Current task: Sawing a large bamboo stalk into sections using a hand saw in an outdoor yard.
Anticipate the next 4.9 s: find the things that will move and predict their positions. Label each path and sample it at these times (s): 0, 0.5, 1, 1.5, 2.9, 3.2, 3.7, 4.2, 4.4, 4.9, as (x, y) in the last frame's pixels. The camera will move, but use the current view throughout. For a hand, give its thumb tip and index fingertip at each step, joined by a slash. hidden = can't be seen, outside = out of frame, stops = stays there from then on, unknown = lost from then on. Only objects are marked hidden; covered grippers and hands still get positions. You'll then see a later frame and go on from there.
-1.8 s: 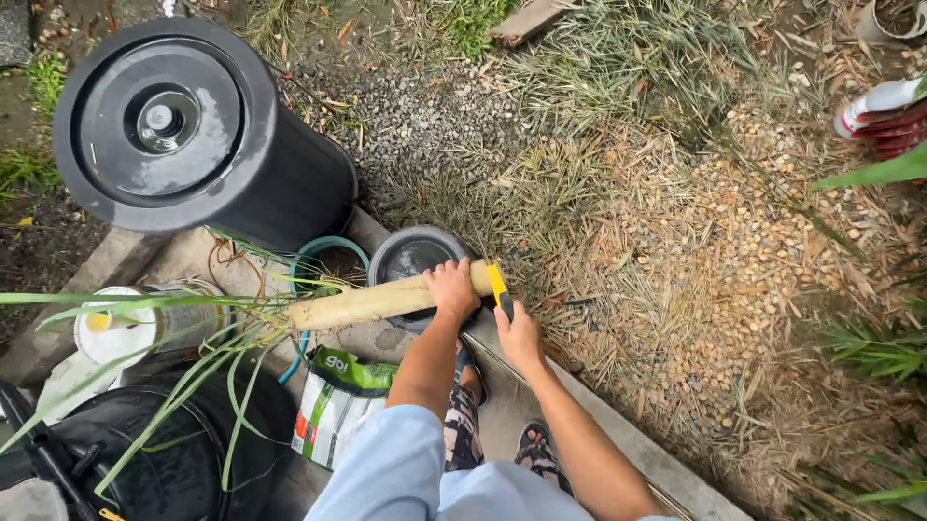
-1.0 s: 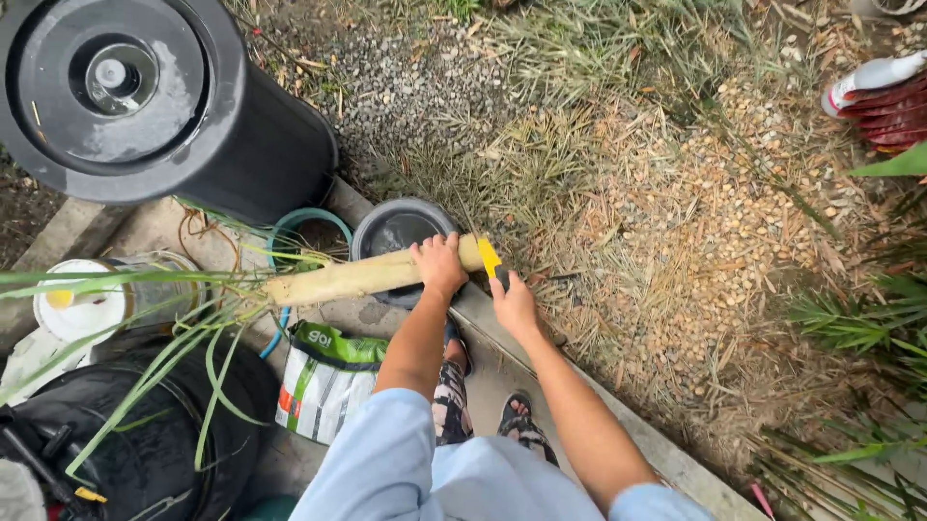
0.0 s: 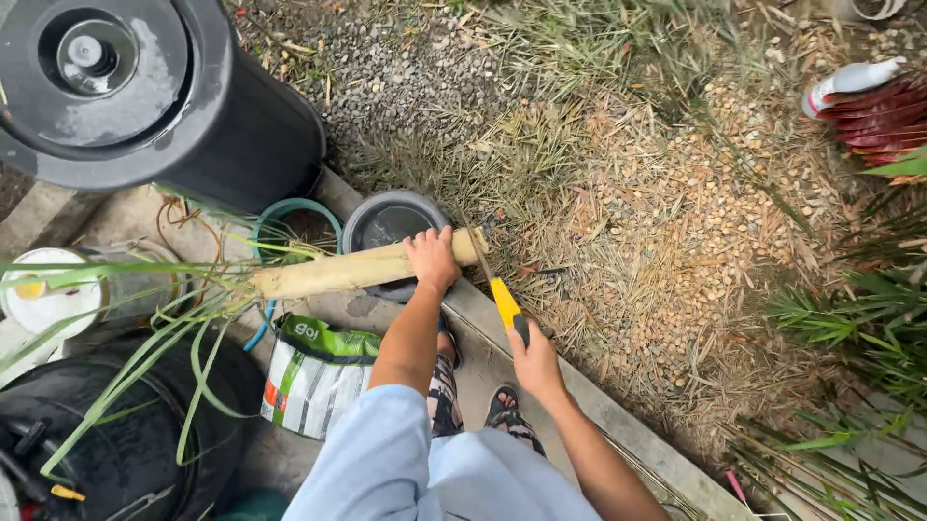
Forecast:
hand saw with yellow and black handle: (503, 298) (480, 250) (488, 263) (520, 336) (551, 331) (527, 327) (519, 323) (510, 301) (516, 319) (516, 328)
right hand: (511, 329)/(515, 323) (479, 269)/(488, 267) (490, 290)/(500, 290) (535, 373)/(540, 371) (562, 377)/(560, 373) (533, 368)/(533, 367) (525, 364)/(527, 362) (515, 336)/(521, 333) (523, 361)/(528, 358) (522, 361)/(526, 353)

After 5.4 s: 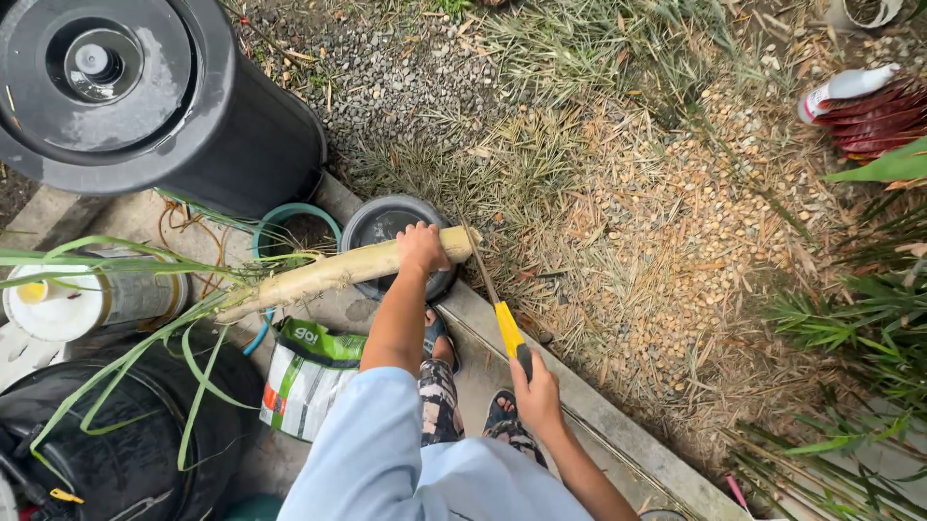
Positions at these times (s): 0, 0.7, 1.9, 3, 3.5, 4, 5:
pale bamboo stalk with green leaves: (352, 266) (351, 272) (352, 270) (351, 262) (351, 282) (348, 291) (345, 283)
hand saw with yellow and black handle: (507, 321) (484, 266) (509, 325) (510, 328) (521, 338) (510, 330) (507, 312)
left hand: (444, 269)/(435, 236) (441, 264)/(434, 230) (446, 268)/(436, 237) (458, 264)/(443, 228) (460, 267)/(441, 233) (457, 268)/(440, 234) (428, 258)/(424, 237)
right hand: (513, 363)/(518, 353) (489, 295)/(496, 287) (516, 363)/(523, 352) (514, 375)/(518, 370) (533, 381)/(541, 366) (518, 360)/(524, 344) (518, 351)/(525, 340)

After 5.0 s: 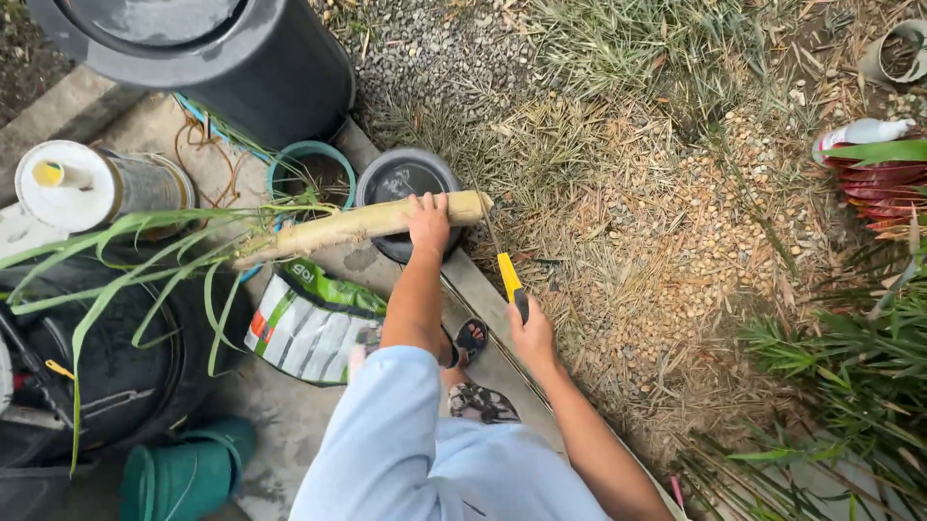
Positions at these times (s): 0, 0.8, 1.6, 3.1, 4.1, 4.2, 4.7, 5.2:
hand saw with yellow and black handle: (508, 272) (499, 259) (500, 270) (482, 213) (489, 221) (488, 224) (509, 276) (481, 219)
left hand: (442, 214)/(442, 194) (452, 205)/(454, 188) (444, 204)/(448, 190) (460, 224)/(451, 189) (460, 222)/(452, 187) (461, 223)/(453, 185) (461, 220)/(453, 182) (448, 202)/(448, 185)
right hand: (511, 308)/(519, 300) (499, 292)/(508, 286) (500, 303)/(507, 301) (483, 234)/(492, 234) (488, 249)/(495, 252) (488, 252)/(497, 252) (514, 310)/(520, 306) (480, 242)/(490, 240)

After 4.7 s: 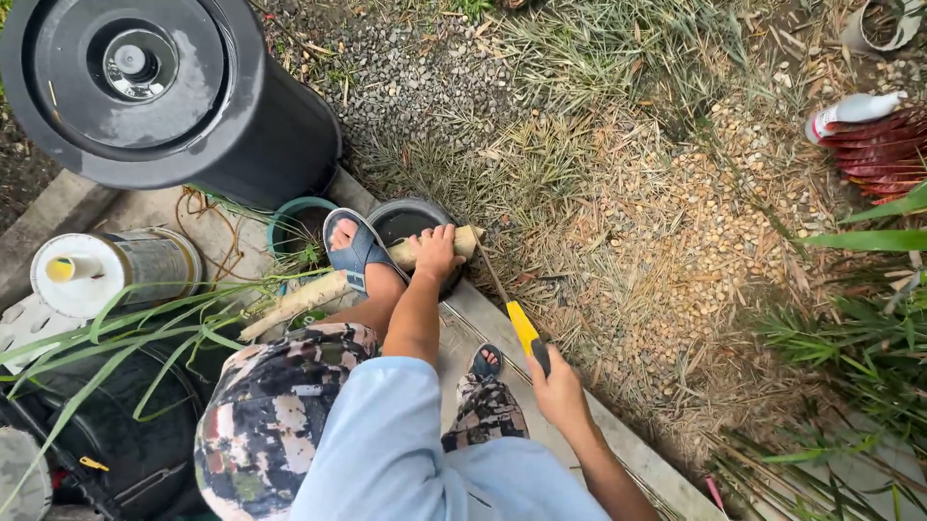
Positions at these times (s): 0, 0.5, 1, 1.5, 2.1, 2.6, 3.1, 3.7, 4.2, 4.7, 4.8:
hand saw with yellow and black handle: (520, 320) (485, 260) (525, 328) (487, 261) (493, 278) (517, 322) (481, 250) (520, 345) (486, 265) (522, 343) (523, 341)
left hand: (464, 258)/(451, 222) (449, 242)/(447, 224) stops
right hand: (530, 355)/(536, 348) (486, 285)/(497, 279) (536, 372)/(543, 361) (492, 289)/(500, 284) (496, 312)/(505, 306) (527, 360)/(534, 348) (482, 274)/(490, 269) (529, 383)/(536, 368) (488, 294)/(497, 289) (530, 383)/(537, 374) (532, 389)/(538, 376)

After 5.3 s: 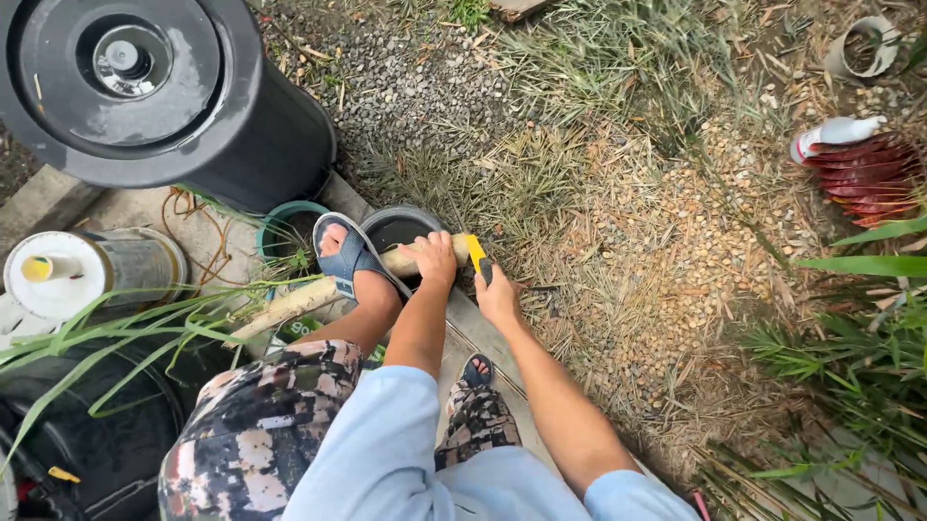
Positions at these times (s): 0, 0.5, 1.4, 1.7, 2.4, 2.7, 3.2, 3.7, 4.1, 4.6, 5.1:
hand saw with yellow and black handle: (477, 252) (527, 357) (515, 345) (512, 317) (494, 300) (515, 344) (481, 287) (517, 347) (477, 258) (485, 291) (486, 276)
right hand: (476, 273)/(487, 271) (534, 400)/(541, 388) (524, 391)/(530, 378) (521, 352)/(528, 347) (497, 335)/(501, 328) (525, 386)/(533, 370) (482, 302)/(489, 294) (525, 385)/(533, 372) (480, 277)/(489, 276) (490, 321)/(494, 314) (492, 299)/(499, 304)

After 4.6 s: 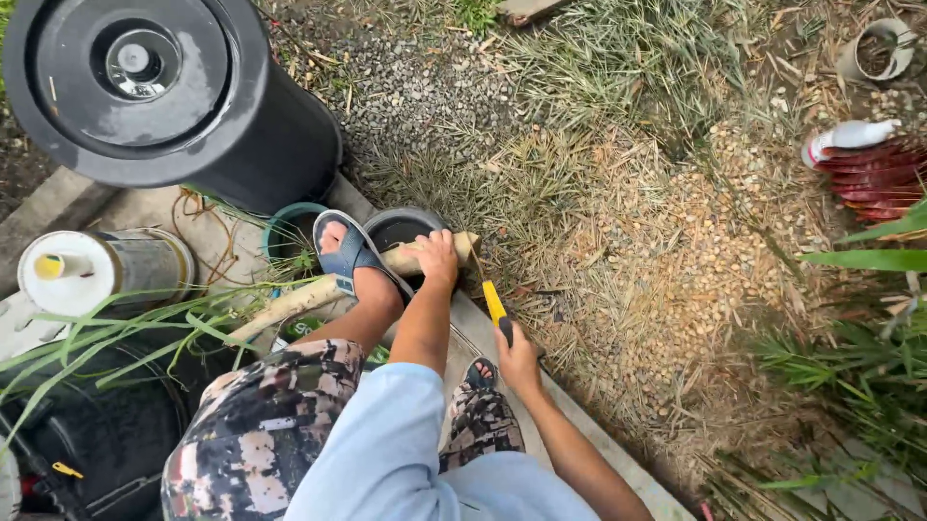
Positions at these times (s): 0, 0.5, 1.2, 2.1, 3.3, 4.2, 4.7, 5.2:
hand saw with yellow and black handle: (492, 298) (494, 283) (490, 299) (481, 277) (476, 262) (507, 333) (484, 273) (481, 274)
right hand: (498, 328)/(501, 322) (500, 306)/(507, 311) (492, 330)/(495, 326) (480, 302)/(488, 302) (475, 275)/(485, 275) (514, 371)/(520, 355) (489, 291)/(496, 291) (481, 299)/(486, 297)

